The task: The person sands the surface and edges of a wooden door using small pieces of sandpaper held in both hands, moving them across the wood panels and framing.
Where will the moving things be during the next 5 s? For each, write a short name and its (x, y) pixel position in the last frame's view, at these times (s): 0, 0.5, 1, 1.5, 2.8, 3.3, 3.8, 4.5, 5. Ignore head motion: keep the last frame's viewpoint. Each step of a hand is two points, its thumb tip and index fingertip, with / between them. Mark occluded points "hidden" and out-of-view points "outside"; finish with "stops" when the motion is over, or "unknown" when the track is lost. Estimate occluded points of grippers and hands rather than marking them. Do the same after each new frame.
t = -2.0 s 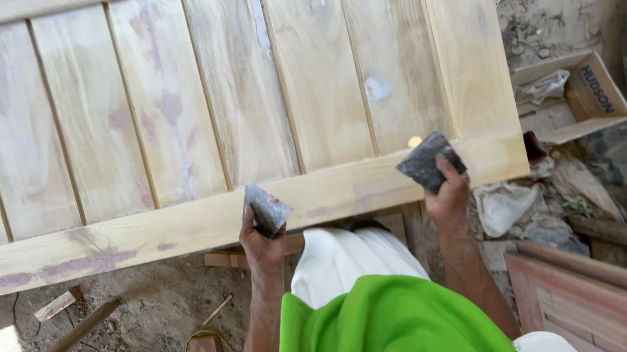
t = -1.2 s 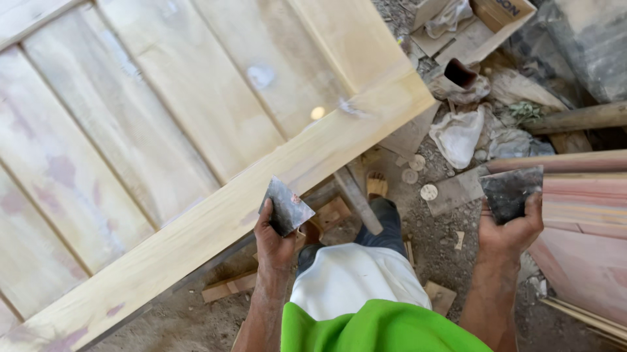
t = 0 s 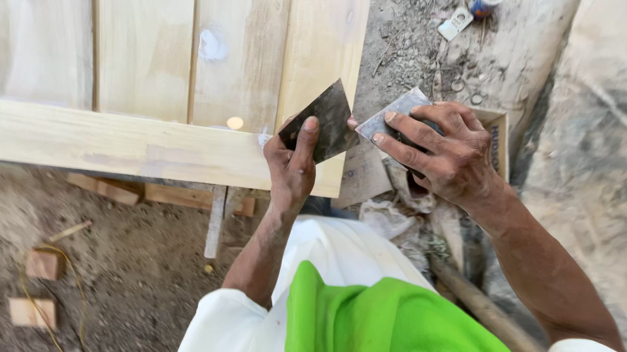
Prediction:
dark metal scraper blade with pink putty: (323, 124) (312, 70) (311, 99) (313, 100) (314, 100) (344, 17) outside outside outside
plain dark metal scraper blade: (400, 122) (384, 67) outside outside (335, 21) outside outside outside outside
left hand: (313, 114)/(325, 111) (296, 70)/(306, 78) (292, 104)/(290, 97) (301, 110)/(297, 109) (298, 104)/(294, 104) (320, 18)/(323, 13) outside outside outside
right hand: (390, 134)/(380, 131) (398, 85)/(375, 84) outside/(359, 2) outside (334, 30)/(333, 19) outside outside outside outside

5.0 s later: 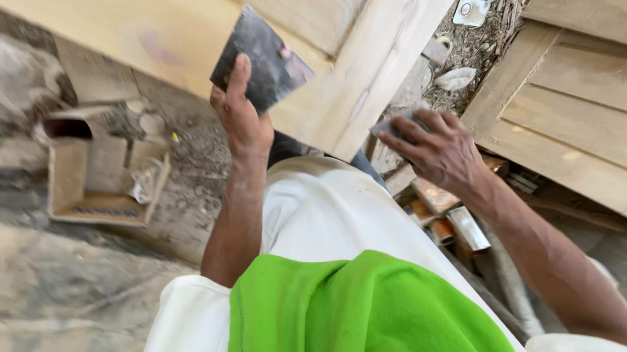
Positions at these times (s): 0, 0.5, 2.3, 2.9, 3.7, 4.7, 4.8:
dark metal scraper blade with pink putty: (261, 64) (261, 80) (271, 81) (257, 72) (344, 89) outside (383, 17)
plain dark metal scraper blade: (402, 127) (380, 95) (381, 106) (354, 113) (424, 101) outside outside
left hand: (241, 63)/(250, 52) (243, 77)/(240, 70) (270, 79)/(241, 69) (236, 69)/(234, 63) (333, 78)/(337, 81) outside (374, 16)/(367, 12)
right hand: (401, 154)/(378, 135) (386, 112)/(360, 111) (386, 128)/(361, 122) (361, 117)/(352, 108) (431, 114)/(415, 102) outside outside

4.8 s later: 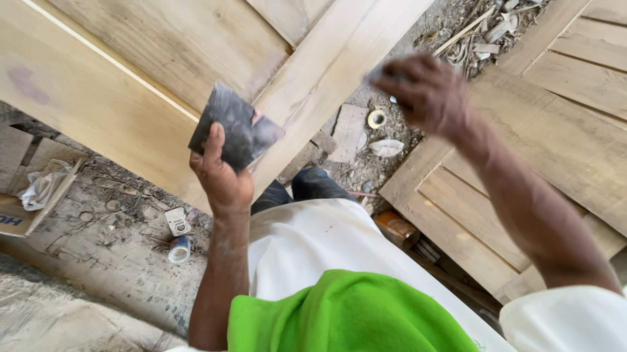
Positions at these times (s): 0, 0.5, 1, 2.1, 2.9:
dark metal scraper blade with pink putty: (234, 127) (246, 145) (225, 138) (304, 88) outside
plain dark metal scraper blade: (387, 78) outside outside (355, 87) outside
left hand: (220, 127)/(224, 118) (231, 138)/(237, 129) (209, 134)/(215, 124) (295, 80)/(302, 75) outside
right hand: (387, 83)/(367, 80) outside outside (346, 110)/(338, 77) outside

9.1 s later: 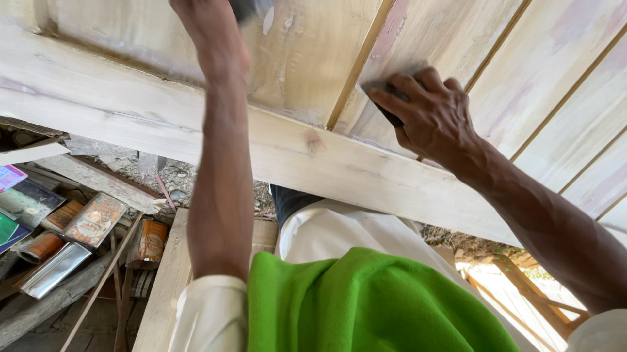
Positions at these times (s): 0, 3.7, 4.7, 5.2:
plain dark metal scraper blade: (390, 95) (381, 81) (359, 134) (384, 105)
right hand: (393, 107)/(376, 90) (400, 108)/(368, 108) (367, 148)/(351, 132) (380, 127)/(358, 115)

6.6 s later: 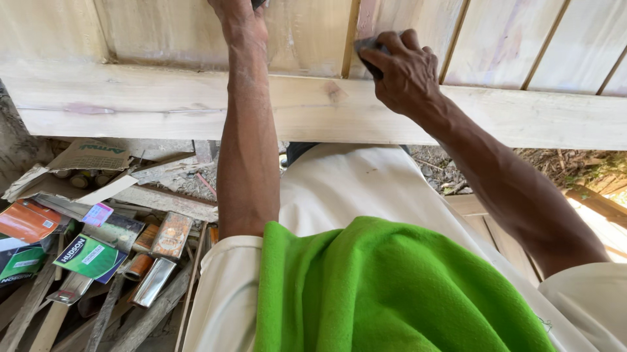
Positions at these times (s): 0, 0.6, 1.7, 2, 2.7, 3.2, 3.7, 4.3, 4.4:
dark metal scraper blade with pink putty: (258, 3) outside (462, 71) (524, 96) (586, 155) outside (611, 110) outside outside
plain dark metal scraper blade: (371, 56) (370, 78) (504, 122) (578, 135) (571, 197) outside (620, 164) outside outside
left hand: outside outside (464, 62)/(459, 48) (527, 87)/(520, 71) (602, 142)/(595, 130) outside (618, 112)/(602, 97) outside/(625, 97) outside/(624, 100)
right hand: (370, 62)/(360, 51) (374, 71)/(361, 61) (502, 126)/(509, 103) (564, 150)/(568, 128) (579, 179)/(576, 174) outside outside/(626, 166) outside outside

